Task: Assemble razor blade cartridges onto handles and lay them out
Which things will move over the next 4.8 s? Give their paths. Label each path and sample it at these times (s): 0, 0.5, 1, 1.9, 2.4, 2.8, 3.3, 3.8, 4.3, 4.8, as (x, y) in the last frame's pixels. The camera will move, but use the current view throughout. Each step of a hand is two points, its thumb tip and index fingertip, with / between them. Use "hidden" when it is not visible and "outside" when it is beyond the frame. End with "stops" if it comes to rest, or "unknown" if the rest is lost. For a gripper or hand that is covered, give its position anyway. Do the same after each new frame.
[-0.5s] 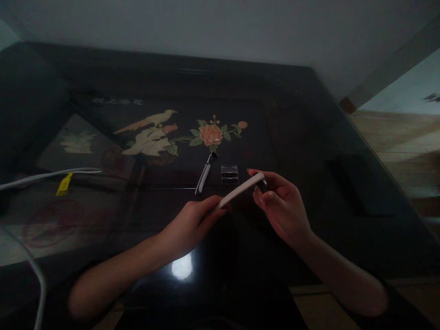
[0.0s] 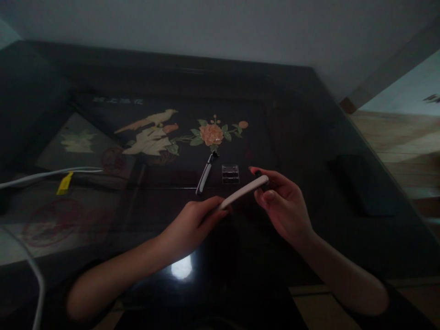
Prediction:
right hand: (256, 190)/(256, 172) (258, 190)/(254, 173) (257, 190)/(258, 171) (259, 192)/(259, 171) (262, 195)/(257, 174) (262, 193)/(255, 172) (267, 191)/(256, 171) (271, 189)/(255, 174) (272, 186)/(252, 174) (267, 185)/(252, 174)

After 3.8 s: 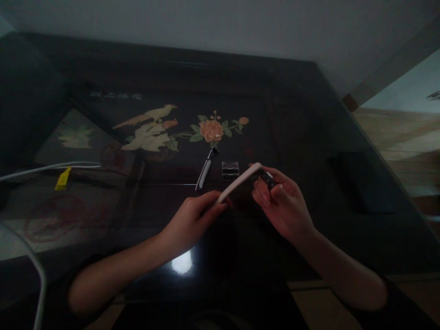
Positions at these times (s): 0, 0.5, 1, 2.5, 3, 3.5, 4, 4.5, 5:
white-handled cleaning brush: (238, 182) (237, 181) (239, 183) (246, 189) (240, 184) (245, 189) (242, 185) (246, 190) (238, 182)
left hand: (225, 203)/(230, 208) (227, 204)/(231, 209) (227, 206)/(231, 209) (228, 212)/(234, 214) (225, 205)/(231, 208) (228, 212)/(233, 214) (226, 207)/(232, 209) (228, 212)/(234, 213) (225, 205)/(230, 207)
right hand: (272, 185)/(256, 170) (274, 182)/(253, 170) (269, 180)/(253, 170) (265, 184)/(256, 165) (261, 187)/(256, 168) (263, 186)/(259, 167) (264, 190)/(257, 169) (261, 183)/(257, 168) (261, 189)/(256, 172)

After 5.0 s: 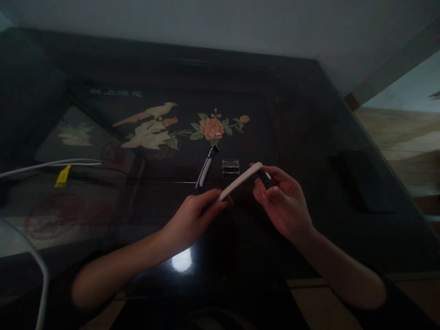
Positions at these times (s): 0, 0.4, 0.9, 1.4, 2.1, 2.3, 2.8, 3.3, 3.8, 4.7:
white-handled cleaning brush: (239, 180) (248, 191) (241, 182) (251, 196) (242, 185) (248, 193) (240, 180) (248, 193) (240, 181) (238, 181)
left hand: (226, 203)/(231, 205) (230, 212)/(234, 216) (225, 204)/(220, 213) (230, 217)/(223, 225) (227, 208)/(222, 216) (231, 215)/(224, 223) (226, 205)/(221, 214) (230, 215)/(224, 223) (226, 205)/(220, 214) (225, 204)/(221, 213)

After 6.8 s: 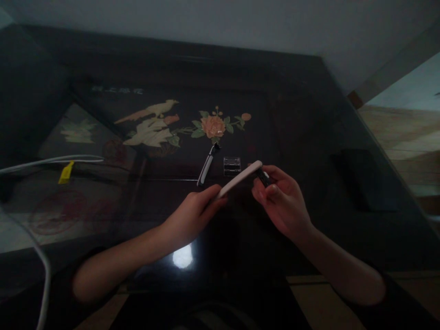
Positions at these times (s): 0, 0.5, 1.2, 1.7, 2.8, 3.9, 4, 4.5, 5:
white-handled cleaning brush: (239, 178) (249, 189) (243, 183) (244, 183) (244, 182) (245, 183) (241, 179) (249, 191) (244, 182)
left hand: (225, 200)/(221, 208) (231, 211)/(224, 219) (227, 205)/(223, 213) (228, 205)/(224, 214) (227, 205)/(223, 212) (227, 205)/(223, 213) (225, 202)/(222, 210) (231, 212)/(226, 220) (227, 204)/(222, 213)

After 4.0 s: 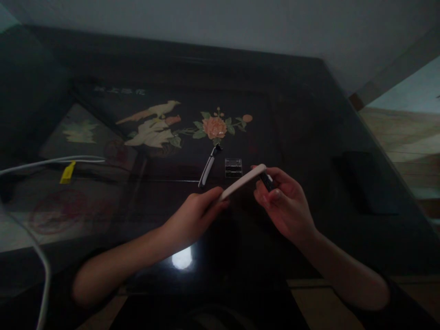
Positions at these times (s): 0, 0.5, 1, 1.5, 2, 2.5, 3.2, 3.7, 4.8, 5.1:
white-handled cleaning brush: (242, 181) (250, 193) (245, 184) (248, 190) (247, 186) (247, 187) (243, 181) (252, 194) stops
left hand: (226, 204)/(223, 212) (233, 214)/(227, 222) (228, 206)/(223, 215) (231, 213)/(227, 220) (229, 209)/(225, 218) (231, 212)/(227, 220) (228, 206)/(225, 213) (233, 215)/(227, 223) stops

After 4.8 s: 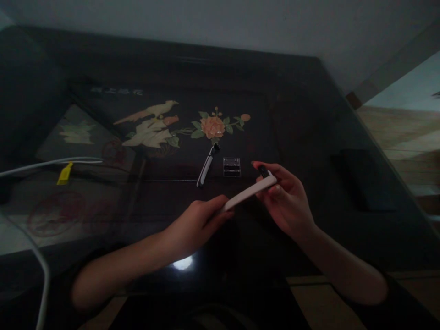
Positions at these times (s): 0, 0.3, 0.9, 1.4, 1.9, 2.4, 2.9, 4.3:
white-handled cleaning brush: (249, 192) (248, 190) (240, 180) (251, 192) (241, 179) (250, 193) (241, 179) (243, 182)
black razor blade cartridge: (265, 172) (265, 172) (267, 181) (266, 172) (266, 179) (264, 173) (267, 181) (269, 181)
left hand: (231, 213)/(225, 221) (230, 212)/(225, 220) (226, 203)/(221, 211) (231, 215)/(224, 224) (226, 202)/(222, 210) (231, 215)/(225, 223) (226, 204)/(223, 211) (228, 206)/(224, 213)

